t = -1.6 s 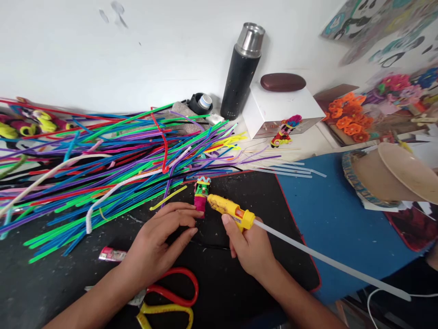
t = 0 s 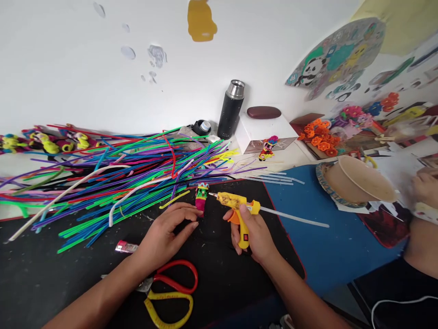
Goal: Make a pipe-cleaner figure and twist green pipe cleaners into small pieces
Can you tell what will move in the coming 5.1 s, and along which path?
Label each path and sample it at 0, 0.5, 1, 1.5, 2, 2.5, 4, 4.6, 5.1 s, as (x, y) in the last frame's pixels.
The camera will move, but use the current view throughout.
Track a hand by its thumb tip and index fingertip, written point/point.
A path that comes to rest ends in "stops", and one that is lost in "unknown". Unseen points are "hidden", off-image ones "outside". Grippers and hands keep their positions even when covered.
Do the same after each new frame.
yellow hot glue gun: (239, 205) (229, 210) stops
right hand: (240, 202)/(223, 219) (223, 209)/(223, 231) stops

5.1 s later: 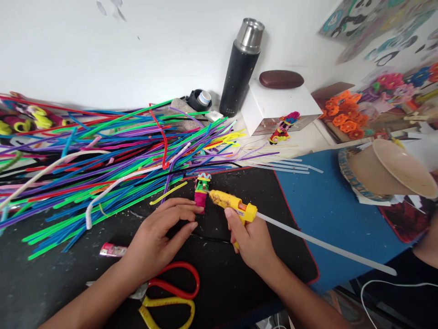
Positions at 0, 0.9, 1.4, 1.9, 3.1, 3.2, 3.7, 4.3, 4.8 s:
yellow hot glue gun: (235, 205) (235, 205) (235, 206) (235, 206) (234, 207) (234, 207) (235, 208) (252, 199) (250, 200)
black pipe cleaner: (214, 239) (214, 239) (213, 239) (214, 239) (213, 241) (213, 241) (213, 248) (214, 260) (215, 286)
left hand: (194, 222)/(199, 223) (195, 221)/(200, 222) (194, 221)/(199, 223) (194, 221)/(197, 224) (195, 222)/(200, 222) (194, 222)/(200, 222) (195, 222)/(200, 223) (196, 227)/(192, 225) (201, 237)/(195, 236)

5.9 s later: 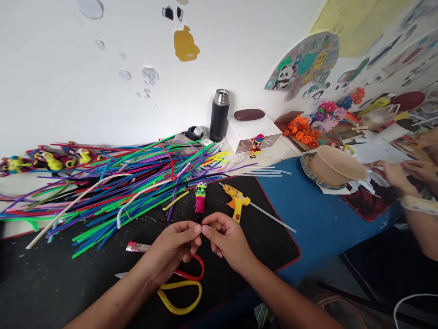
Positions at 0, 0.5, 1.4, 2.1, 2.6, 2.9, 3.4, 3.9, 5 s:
magenta and green pipe-cleaner figure: (201, 197) (201, 197) (201, 197) (199, 198) (186, 219) (184, 225) (181, 229) stops
black pipe cleaner: (201, 228) (200, 232) (185, 226) (184, 224) (197, 237) hidden hidden hidden hidden
left hand: (205, 227)/(197, 238) (204, 231)/(192, 244) (186, 190)/(213, 187) (193, 193)/(205, 193) (176, 214)/(191, 210) (171, 222)/(189, 218) (167, 223)/(187, 220) (171, 223)/(188, 222) (172, 225)/(189, 221)
right hand: (201, 227)/(202, 227) (200, 231)/(204, 232) (201, 233)/(204, 235) (200, 230)/(203, 232) (192, 227)/(199, 227) (185, 231)/(191, 231) (180, 233)/(186, 233) (181, 234)/(187, 234) (183, 227)/(194, 231)

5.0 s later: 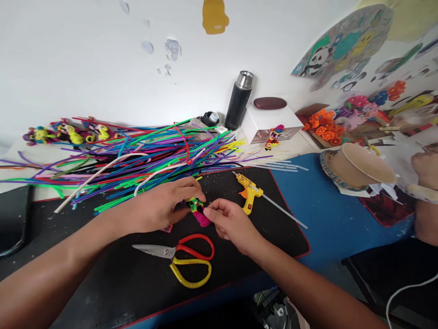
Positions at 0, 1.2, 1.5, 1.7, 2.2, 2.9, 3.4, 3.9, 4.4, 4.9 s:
magenta and green pipe-cleaner figure: (198, 212) (202, 218) (203, 218) (202, 216) (202, 216) (203, 216) (197, 215) (176, 199) (174, 155) (186, 157)
black pipe cleaner: hidden hidden hidden hidden hidden hidden hidden hidden (206, 217) (196, 208)
left hand: (188, 206)/(205, 204) (192, 213)/(210, 212) (192, 211)/(210, 211) (193, 211)/(210, 211) (193, 211)/(211, 212) (193, 211)/(210, 212) (188, 210)/(205, 210) (165, 193)/(185, 186) (145, 145)/(153, 140) (188, 168)/(191, 167)
right hand: (201, 209)/(209, 214) (201, 213)/(207, 216) (203, 211)/(208, 215) (201, 213)/(207, 214) (199, 214)/(205, 216) (198, 214)/(205, 215) (198, 210)/(201, 215) (181, 202)/(179, 217) (175, 166)/(174, 177) (187, 168)/(188, 176)

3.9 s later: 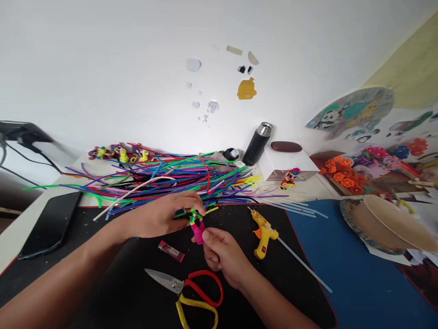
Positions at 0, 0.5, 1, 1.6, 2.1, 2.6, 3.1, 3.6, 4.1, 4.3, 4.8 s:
magenta and green pipe-cleaner figure: (196, 227) (202, 186) (211, 189) (204, 191) (203, 191) (205, 191) (208, 191) (208, 193) stops
black pipe cleaner: hidden (219, 251) (210, 239) (208, 244) stops
left hand: (189, 219)/(206, 216) (185, 177)/(187, 170) (214, 201)/(213, 198) (212, 197)/(202, 207) (211, 198)/(203, 206) (211, 196)/(205, 204) (207, 195)/(211, 199) (210, 203)/(214, 203) (212, 203)/(213, 204) (212, 203)/(214, 204) (208, 198)/(207, 205)
right hand: (203, 231)/(196, 246) (203, 196)/(198, 205) (211, 199)/(208, 205) (205, 203)/(202, 207) (205, 204)/(202, 208) (207, 202)/(203, 210) (213, 200)/(206, 210) (211, 204)/(208, 211) (210, 205)/(206, 210) stops

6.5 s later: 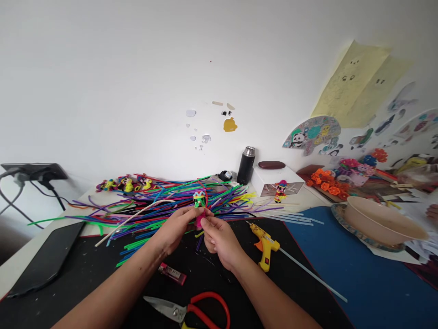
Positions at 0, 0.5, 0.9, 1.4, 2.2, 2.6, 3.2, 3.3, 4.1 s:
magenta and green pipe-cleaner figure: (200, 207) (205, 203) (201, 202) (184, 189) (191, 194) (201, 203) (207, 209) stops
left hand: (206, 207)/(209, 215) (203, 209)/(205, 213) (199, 206)/(205, 211) (186, 199)/(188, 195) (189, 199)/(194, 202) (202, 208)/(202, 213) (209, 215)/(209, 217) stops
right hand: (202, 218)/(204, 228) (209, 212)/(205, 225) (210, 211)/(210, 226) (212, 209)/(203, 219) (213, 208)/(205, 218) (215, 206)/(211, 215) (213, 207)/(208, 214) stops

